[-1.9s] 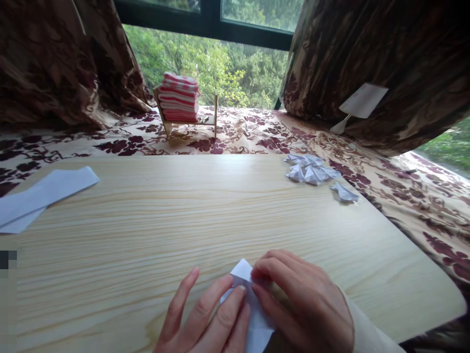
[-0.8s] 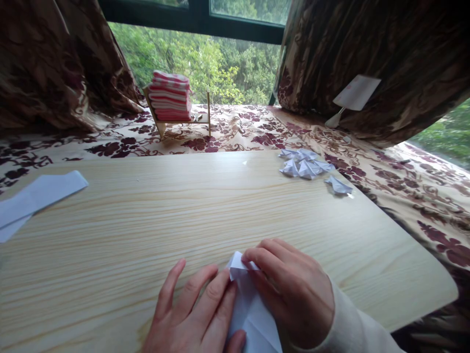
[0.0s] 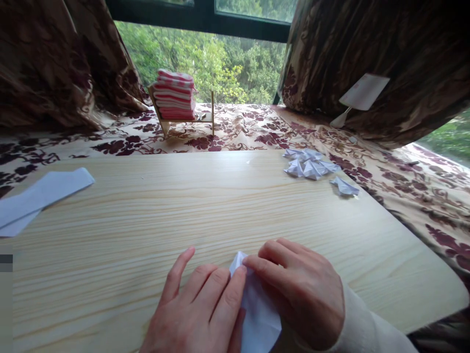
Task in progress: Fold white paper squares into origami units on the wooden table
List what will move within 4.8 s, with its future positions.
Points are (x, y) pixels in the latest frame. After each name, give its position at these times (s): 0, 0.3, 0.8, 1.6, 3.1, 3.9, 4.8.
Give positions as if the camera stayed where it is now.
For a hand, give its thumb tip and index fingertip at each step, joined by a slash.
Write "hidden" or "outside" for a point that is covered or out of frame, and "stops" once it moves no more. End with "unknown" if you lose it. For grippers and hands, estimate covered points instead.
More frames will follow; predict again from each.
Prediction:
partly folded white origami paper: (252, 302) (252, 303) (253, 303) (254, 306) (222, 312) (166, 237) (174, 239)
left hand: (236, 303)/(250, 274) (238, 303)/(248, 277) (233, 301)/(242, 275) (237, 292)/(247, 262) (201, 157)/(212, 159) (170, 214)/(190, 214) (174, 217)/(192, 220)
right hand: (253, 268)/(252, 274) (255, 268)/(250, 272) (266, 273)/(255, 275) (262, 274)/(252, 272) (232, 270)/(232, 259) (188, 209)/(176, 216) (186, 215)/(186, 221)

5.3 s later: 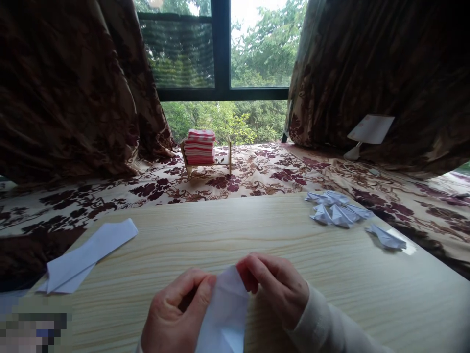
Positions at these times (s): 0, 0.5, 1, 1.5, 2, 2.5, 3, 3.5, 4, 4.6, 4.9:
partly folded white origami paper: (225, 312) (236, 316) (240, 317) (240, 322) (241, 327) (227, 257) (239, 261) (242, 272) (231, 271) (231, 273) (238, 305)
left hand: (219, 279)/(223, 289) (220, 293)/(227, 272) (221, 293)/(224, 278) (227, 296)/(230, 296) (224, 293)/(227, 295) (208, 267)/(203, 270) (235, 290)/(231, 309) (227, 289)/(224, 307) (224, 290)/(226, 310) (219, 276)/(220, 300) (227, 297)/(230, 305)
right hand: (243, 259)/(241, 288) (245, 286)/(238, 280) (243, 287)/(243, 289) (242, 288)/(245, 296) (241, 288)/(238, 298) (263, 240)/(253, 245) (237, 270)/(242, 295) (235, 279)/(232, 298) (233, 283)/(234, 302) (237, 278)/(239, 299) (250, 286)/(242, 251)

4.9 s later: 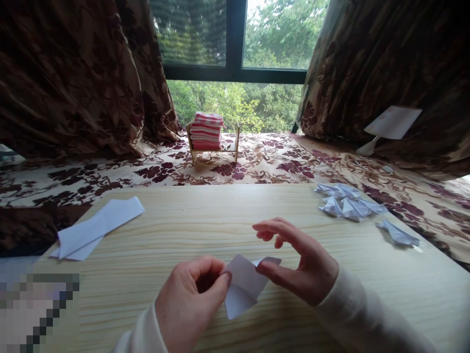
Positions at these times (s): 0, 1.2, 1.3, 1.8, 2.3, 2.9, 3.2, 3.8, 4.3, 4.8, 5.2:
partly folded white origami paper: (245, 283) (249, 277) (251, 278) (249, 280) (242, 286) (242, 282) (244, 282) (244, 283) (247, 285) (246, 294) (248, 296)
left hand: (234, 275)/(236, 283) (247, 315)/(250, 289) (249, 316)/(250, 288) (247, 319)/(251, 286) (243, 318)/(245, 285) (231, 310)/(236, 285) (231, 310)/(239, 285) (230, 307)/(238, 281) (237, 313)/(241, 275) (255, 337)/(247, 292) (251, 339)/(252, 294)
right hand: (258, 267)/(251, 233) (262, 278)/(270, 278) (260, 278)/(272, 282) (258, 272)/(262, 280) (253, 279)/(250, 289) (254, 274)/(248, 279) (255, 273)/(251, 279) (257, 271)/(257, 282) (257, 272)/(259, 285) (253, 290)/(258, 294) (258, 295)/(253, 288)

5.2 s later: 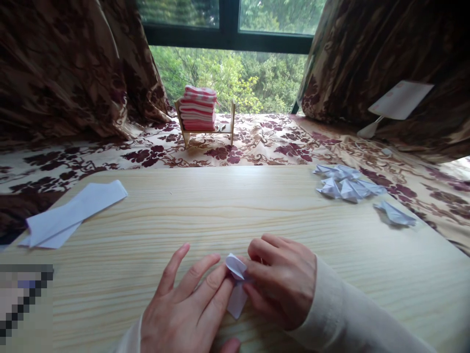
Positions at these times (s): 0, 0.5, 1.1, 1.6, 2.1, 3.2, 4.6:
partly folded white origami paper: (237, 281) (237, 284) (234, 284) (232, 285) (236, 288) (230, 287) (224, 291)
left hand: (239, 326)/(242, 280) (225, 313)/(239, 285) (216, 309)/(230, 286) (215, 311)/(231, 287) (215, 283)/(234, 282) (214, 296)/(229, 293) (200, 298)/(227, 279)
right hand: (248, 280)/(243, 273) (254, 278)/(240, 271) (256, 278)/(239, 271) (252, 281)/(237, 273) (254, 281)/(237, 273) (250, 280)/(235, 273) (248, 282)/(230, 276)

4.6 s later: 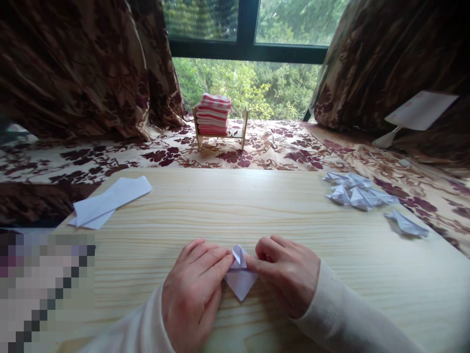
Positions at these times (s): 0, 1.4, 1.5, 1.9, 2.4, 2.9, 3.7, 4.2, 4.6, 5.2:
partly folded white origami paper: (239, 273) (243, 267) (242, 267) (242, 267) (241, 271) (244, 268) (244, 263) (243, 265) stops
left hand: (220, 274)/(242, 262) (251, 308)/(251, 269) (259, 311)/(252, 268) (257, 312)/(252, 269) (231, 292)/(241, 285) (254, 327)/(250, 276) (254, 311)/(250, 270) (253, 306)/(249, 269) stops
right hand: (259, 269)/(243, 263) (254, 268)/(247, 261) (252, 264)/(245, 254) (262, 270)/(255, 270) (252, 266)/(242, 255) (250, 265)/(243, 255) (254, 261)/(241, 258) (251, 257)/(243, 256) (253, 260)/(236, 259) (250, 265)/(238, 266)

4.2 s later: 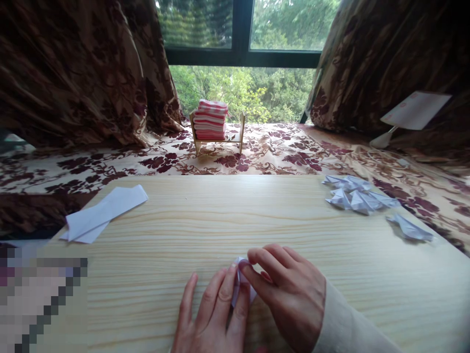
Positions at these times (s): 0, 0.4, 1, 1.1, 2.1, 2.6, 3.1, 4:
partly folded white origami paper: (242, 280) (240, 279) (238, 280) (238, 279) (236, 282) (234, 282) (232, 283) (236, 281)
left hand: (254, 325)/(248, 284) (255, 327)/(247, 286) (256, 327)/(248, 285) (255, 327)/(249, 285) (261, 328)/(248, 284) (257, 329)/(247, 285) (264, 335)/(245, 284) (268, 338)/(248, 286)
right hand: (250, 273)/(241, 271) (251, 278)/(233, 276) (249, 283)/(236, 283) (248, 283)/(238, 284) (243, 269)/(240, 273) (235, 270)/(237, 276) (238, 275)/(230, 274) (244, 266)/(248, 267)

